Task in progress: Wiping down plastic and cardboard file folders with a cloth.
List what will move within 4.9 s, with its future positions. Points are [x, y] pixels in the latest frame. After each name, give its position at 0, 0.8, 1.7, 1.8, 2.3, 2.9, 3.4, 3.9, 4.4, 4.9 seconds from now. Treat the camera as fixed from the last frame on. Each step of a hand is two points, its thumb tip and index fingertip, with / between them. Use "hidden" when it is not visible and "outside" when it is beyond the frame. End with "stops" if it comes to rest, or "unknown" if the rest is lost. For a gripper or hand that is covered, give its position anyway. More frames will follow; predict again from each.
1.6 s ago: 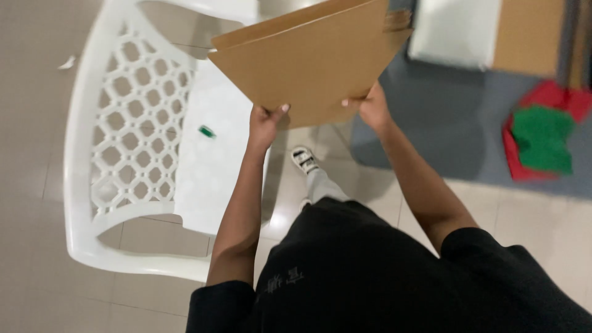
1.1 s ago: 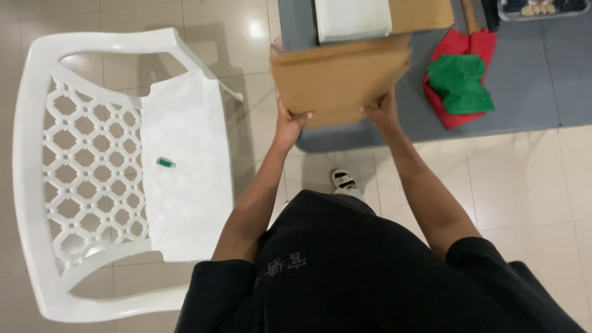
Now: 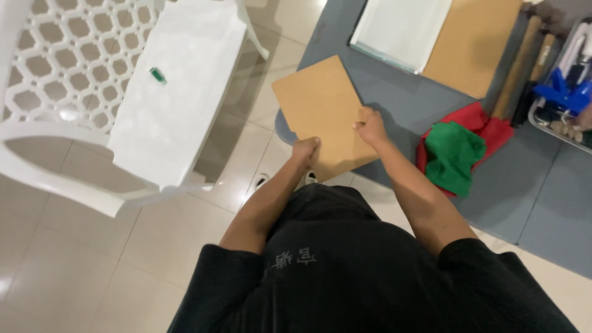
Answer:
stack of brown cardboard folders: [326, 116] [327, 115] [316, 113] [311, 110] stops
green cloth: [453, 155] [453, 155] [453, 155] [453, 155] [430, 127] [362, 95] [328, 115] [317, 86] [342, 132] [314, 111]
left hand: [318, 137]/[318, 136] [324, 145]/[322, 142] [314, 140]/[311, 137] [309, 140]/[295, 141] [338, 152]/[325, 132] [337, 153]/[328, 133] [313, 133]/[301, 124] [297, 119]/[287, 107] stops
right hand: [353, 124]/[361, 107] [338, 137]/[338, 122] [465, 233]/[452, 238] [446, 108]/[458, 99] [405, 143]/[408, 129] [362, 80]/[366, 78] [320, 138]/[313, 119] [319, 95]/[310, 84] [343, 139]/[332, 130] [314, 126]/[304, 114]

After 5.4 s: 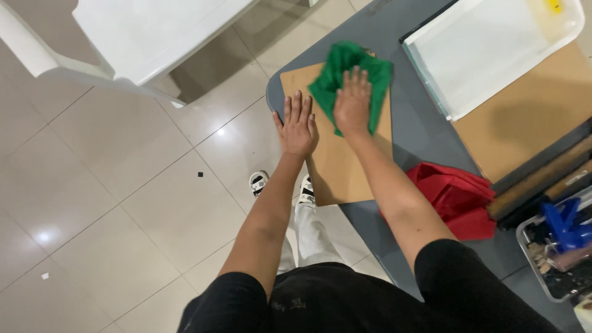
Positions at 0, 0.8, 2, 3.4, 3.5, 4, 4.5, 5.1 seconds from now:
brown folder with white inside: hidden [352, 151] [364, 141] [353, 125] [350, 122] [352, 132] [361, 163] [376, 181]
green cloth: [352, 85] [417, 193] [364, 145] [347, 104] [366, 136] [379, 195] [414, 214] [425, 207]
left hand: [311, 117]/[308, 98] [335, 221]/[349, 182] [310, 118]/[305, 105] [310, 81]/[317, 83] [310, 79]/[315, 83] [308, 96]/[312, 64] [324, 167]/[342, 151] [364, 204]/[350, 185]
right hand: [342, 94]/[351, 75] [424, 185]/[422, 179] [366, 144]/[372, 133] [332, 103]/[349, 91] [353, 134]/[370, 126] [392, 194]/[389, 193] [426, 211]/[422, 202] [439, 200]/[433, 190]

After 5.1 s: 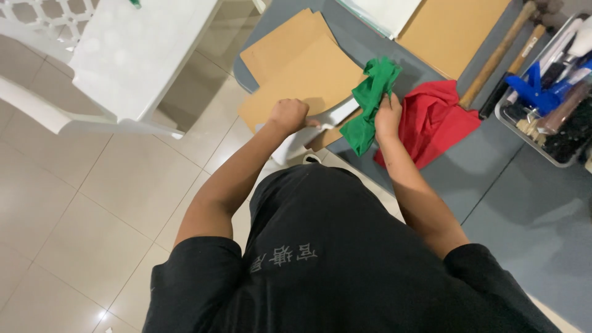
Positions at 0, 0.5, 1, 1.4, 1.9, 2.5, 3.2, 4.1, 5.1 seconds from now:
brown folder with white inside: [303, 93] [291, 87] [259, 36] [259, 36] [259, 36] [259, 36] [283, 62] [288, 80] [284, 95]
green cloth: [370, 102] [357, 74] [300, 94] [333, 45] [355, 80] [304, 80] [295, 28] [267, 108] [356, 95]
left hand: [317, 127]/[298, 118] [253, 58]/[242, 60] [268, 81]/[266, 57] [266, 92]/[267, 62] [266, 95]/[266, 64] [236, 76]/[217, 50] [212, 88]/[214, 82] [231, 101]/[242, 105] [226, 108]/[235, 110]
right hand: [386, 94]/[377, 90] [371, 65]/[365, 61] [278, 109]/[281, 90] [310, 37]/[330, 31] [335, 75]/[352, 69] [288, 94]/[297, 74] [277, 34]/[291, 18] [253, 125]/[253, 104] [324, 95]/[341, 81]

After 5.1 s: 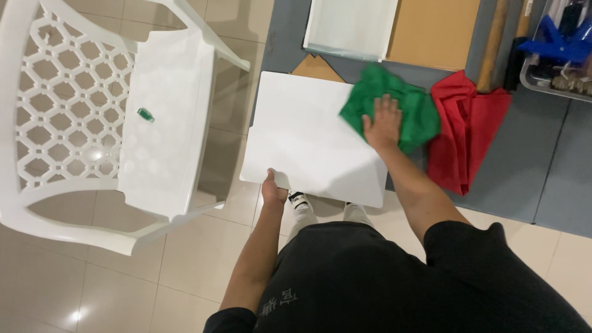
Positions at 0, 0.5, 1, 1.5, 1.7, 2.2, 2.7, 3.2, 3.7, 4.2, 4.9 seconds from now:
brown folder with white inside: [319, 139] [332, 132] [349, 109] [349, 109] [349, 109] [349, 109] [349, 109] [349, 109] [349, 109] [349, 109] [357, 106]
green cloth: [390, 109] [354, 139] [366, 118] [336, 125] [331, 125] [346, 133] [329, 97] [350, 123] [358, 126] [367, 126] [342, 79]
left hand: [268, 169]/[276, 167] [277, 164]/[279, 179] [301, 154]/[299, 160] [319, 165]/[318, 152] [330, 182]/[323, 151] [321, 129]/[319, 124] [319, 147]/[322, 138] [346, 149]/[344, 131] [353, 159]/[356, 152] [340, 127]/[331, 124] [395, 166]/[393, 168]
right hand: [358, 122]/[370, 101] [338, 147]/[337, 126] [350, 168]/[345, 159] [359, 173]/[350, 166] [355, 167]/[351, 162] [376, 104]/[377, 104] [383, 116]/[382, 109] [383, 125]/[387, 122] [383, 143]/[386, 120] [383, 107]/[382, 98] [341, 100]/[327, 86]

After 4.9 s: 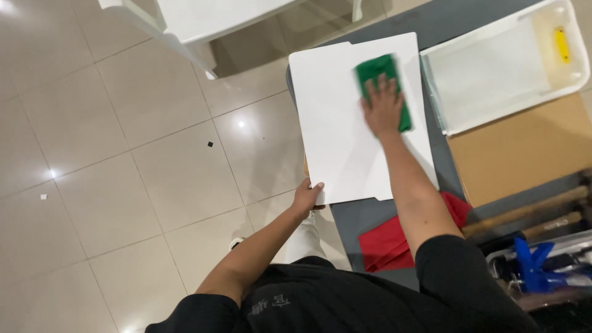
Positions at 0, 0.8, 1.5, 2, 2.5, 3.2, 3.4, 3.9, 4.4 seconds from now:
brown folder with white inside: [361, 120] [362, 132] [359, 153] [348, 166] [437, 187] [503, 171] [509, 159] [518, 177] [537, 181]
green cloth: [382, 91] [361, 184] [405, 108] [342, 172] [385, 234] [392, 274] [414, 255] [456, 223] [482, 225]
left hand: [322, 183]/[319, 183] [322, 182]/[320, 173] [310, 151]/[300, 139] [304, 175]/[309, 160] [372, 192]/[373, 180] [444, 197]/[439, 184] [459, 177]/[445, 166] [447, 190]/[449, 187] [463, 186]/[462, 183]
right hand: [361, 101]/[369, 79] [371, 206]/[353, 186] [420, 110]/[430, 99] [340, 196]/[340, 174] [396, 238]/[407, 235] [395, 282]/[408, 276] [414, 265]/[429, 257] [467, 231]/[476, 226] [493, 230]/[500, 228]

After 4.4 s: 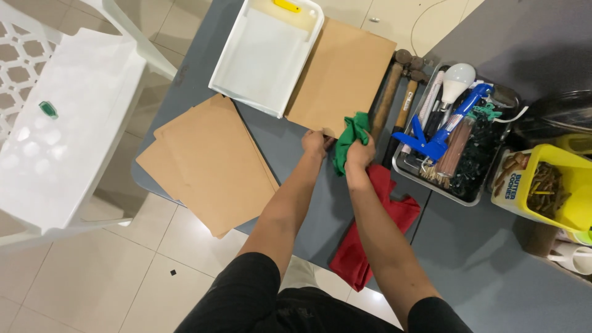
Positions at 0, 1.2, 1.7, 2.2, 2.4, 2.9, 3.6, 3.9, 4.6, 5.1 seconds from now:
brown folder with white inside: [340, 79] [267, 113] stops
brown cardboard folder: [216, 165] [216, 165] [216, 165] [216, 165] [216, 165] [216, 165] [205, 184] [207, 179] [183, 188] [179, 186]
green cloth: [352, 141] [253, 222] [295, 261] [335, 288] [359, 285] [289, 281] [246, 198] [208, 186] [164, 219] [106, 176]
red cloth: [379, 222] [379, 222] [379, 222] [369, 264] [382, 266] [399, 312] [399, 312] [399, 312] [399, 312] hidden
left hand: [321, 128]/[320, 127] [247, 225]/[246, 205] [290, 280]/[290, 250] [313, 317]/[315, 287] [317, 321]/[318, 291] [266, 286]/[257, 263] [163, 245]/[147, 248] [163, 232]/[148, 233] [165, 252]/[156, 251] [157, 253]/[145, 246]
right hand: [359, 136]/[362, 128] [264, 210]/[260, 201] [306, 261]/[308, 248] [349, 287]/[349, 275] [375, 283]/[375, 274] [296, 273]/[293, 262] [241, 185]/[237, 178] [208, 187]/[200, 180] [176, 233]/[163, 223] [106, 192]/[94, 174]

